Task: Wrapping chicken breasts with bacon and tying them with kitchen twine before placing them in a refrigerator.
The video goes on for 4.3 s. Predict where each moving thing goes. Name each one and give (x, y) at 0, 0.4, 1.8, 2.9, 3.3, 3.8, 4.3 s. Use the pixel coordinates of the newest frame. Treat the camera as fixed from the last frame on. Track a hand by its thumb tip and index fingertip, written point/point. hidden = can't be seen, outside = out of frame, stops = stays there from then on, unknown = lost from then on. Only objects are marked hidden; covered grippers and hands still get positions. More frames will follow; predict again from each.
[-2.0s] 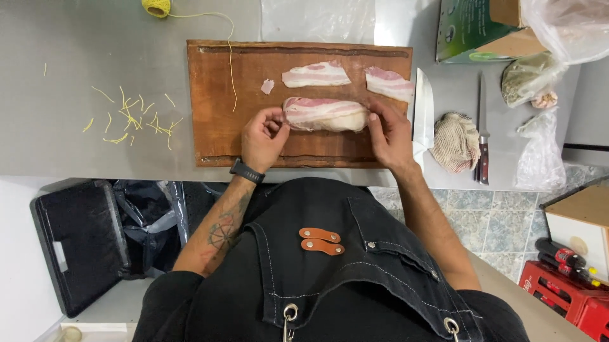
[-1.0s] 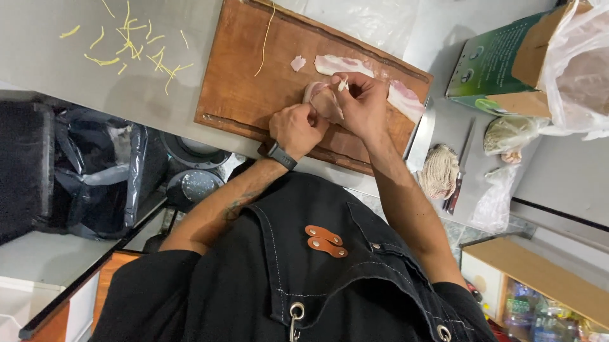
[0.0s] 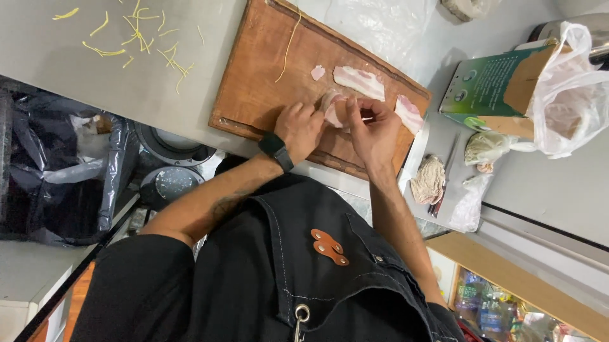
bacon-wrapped chicken breast: (337, 110) (360, 118) (361, 121) (374, 127) (378, 130) (374, 125) (374, 125)
short bacon slice: (409, 114) (409, 114) (409, 114) (409, 114) (409, 114) (419, 118) (368, 142)
left hand: (322, 123)/(315, 122) (309, 91)/(304, 91) (324, 147)/(321, 126) (347, 148)/(375, 110) (363, 144)/(379, 111) (437, 103)/(440, 79) (359, 148)/(353, 136)
right hand: (349, 99)/(348, 105) (317, 114)/(323, 107) (331, 142)/(340, 136) (369, 157)/(396, 148) (415, 150)/(433, 144) (433, 127)/(431, 131) (405, 151)/(402, 148)

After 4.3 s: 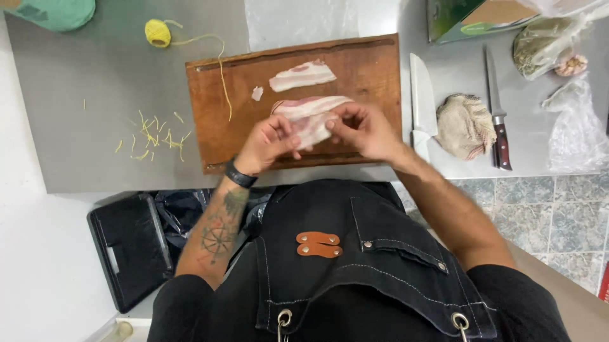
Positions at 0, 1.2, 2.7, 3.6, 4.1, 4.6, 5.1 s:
bacon-wrapped chicken breast: (309, 105) (311, 116) (333, 111) (315, 111) (315, 111) (327, 113) (338, 116)
long bacon slice: (303, 76) (303, 76) (303, 76) (302, 79) (331, 118) (329, 118) hidden
left hand: (301, 139)/(293, 131) (298, 132)/(288, 124) (328, 134)/(334, 100) (301, 88)/(296, 81) (311, 124)/(309, 116) (313, 126)/(308, 115) (326, 137)/(338, 97)
right hand: (327, 124)/(324, 123) (334, 129)/(337, 122) (336, 129)/(354, 85) (317, 79)/(318, 77) (349, 121)/(355, 107) (361, 124)/(373, 109) (345, 130)/(350, 99)

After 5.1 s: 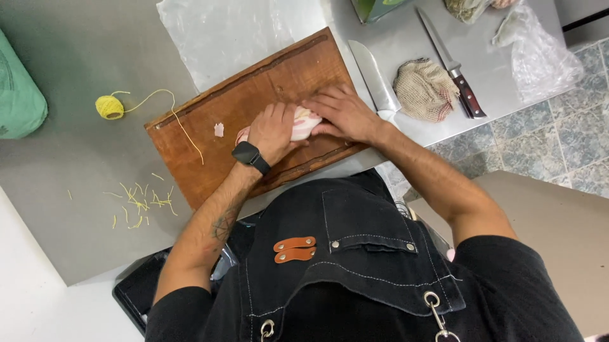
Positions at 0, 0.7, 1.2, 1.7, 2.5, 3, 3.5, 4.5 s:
bacon-wrapped chicken breast: (297, 125) (295, 122) (283, 127) (279, 129) (272, 128) (263, 121) (263, 125) (272, 128)
left hand: (297, 146)/(293, 106) (315, 142)/(296, 104) (274, 134)/(270, 129) (279, 131)/(275, 114) (272, 151)/(244, 106) (275, 154)/(229, 116) (262, 148)/(237, 114) (222, 128)/(218, 131)
right hand: (308, 135)/(302, 105) (313, 139)/(307, 103) (313, 125)/(312, 114) (318, 116)/(308, 96) (324, 118)/(318, 89) (286, 143)/(278, 93) (290, 137)/(279, 105) (336, 146)/(344, 108)

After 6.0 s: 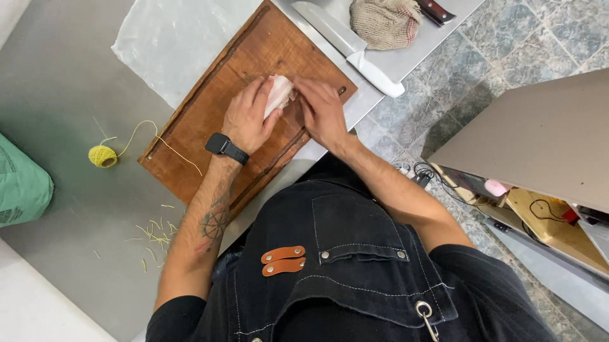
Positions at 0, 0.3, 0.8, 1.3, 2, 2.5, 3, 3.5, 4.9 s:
bacon-wrapped chicken breast: (274, 99) (275, 98) (272, 97) (250, 111) (258, 109) (257, 115) stops
beige striped cloth: (385, 21) (385, 21) (385, 21) (385, 21) (385, 21) (372, 15) outside (407, 26) outside
left hand: (281, 110)/(273, 79) (283, 113)/(263, 78) (283, 114)/(263, 79) (209, 120)/(210, 119) (281, 113)/(255, 78) (333, 102)/(313, 70) outside (411, 14)/(409, 1) (204, 199)/(205, 202)
right hand: (301, 98)/(292, 84) (287, 80)/(279, 71) (276, 73)/(276, 68) (273, 90)/(254, 66) (277, 50)/(268, 35) (367, 19)/outside (422, 11)/outside outside/(416, 12) (162, 189)/(169, 177)

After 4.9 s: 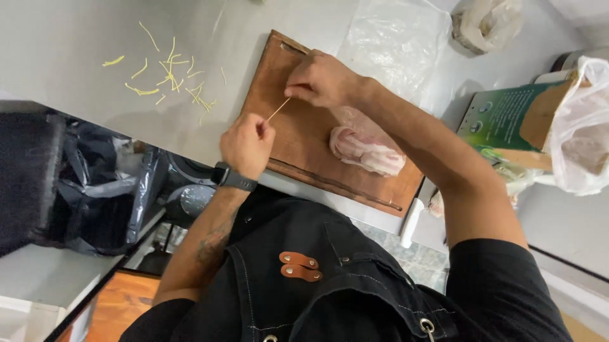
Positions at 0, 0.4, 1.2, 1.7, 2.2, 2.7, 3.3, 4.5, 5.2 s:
ball of yellow kitchen twine: hidden (273, 27) (305, 32) (326, 35) (319, 36) (327, 42) (354, 50) (327, 43) (327, 44)
left hand: (267, 128)/(266, 132) (298, 175)/(294, 179) (321, 184)/(320, 182) (335, 181)/(326, 181) (363, 102)/(353, 98) (356, 91)/(349, 97) (377, 119)/(380, 111) (349, 141)/(367, 128) (362, 113)/(363, 116)
right hand: (285, 95)/(299, 98) (315, 111)/(314, 97) (350, 116)/(355, 106) (344, 185)/(342, 170) (338, 190)/(334, 185) (336, 203)/(333, 201) (378, 152)/(375, 152) (369, 128)/(369, 125) (333, 187)/(338, 177)

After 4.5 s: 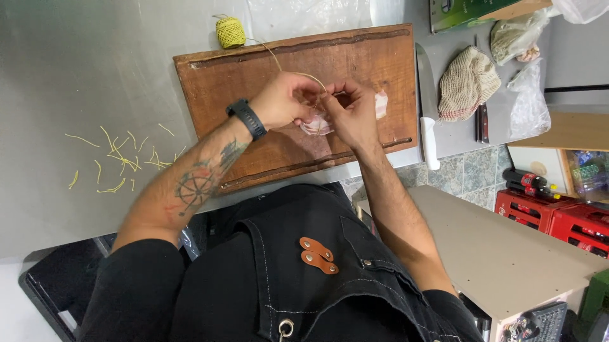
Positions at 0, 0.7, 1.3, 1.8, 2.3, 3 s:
left hand: (313, 116)/(324, 91) (311, 78)/(313, 81) (321, 87)/(319, 92) (324, 86)/(322, 88) (311, 102)/(316, 93) (316, 101)/(313, 103)
right hand: (323, 94)/(320, 91) (325, 168)/(325, 154) (342, 109)/(347, 109) (312, 90)/(309, 89) (324, 87)/(322, 86) (325, 90)/(322, 92)

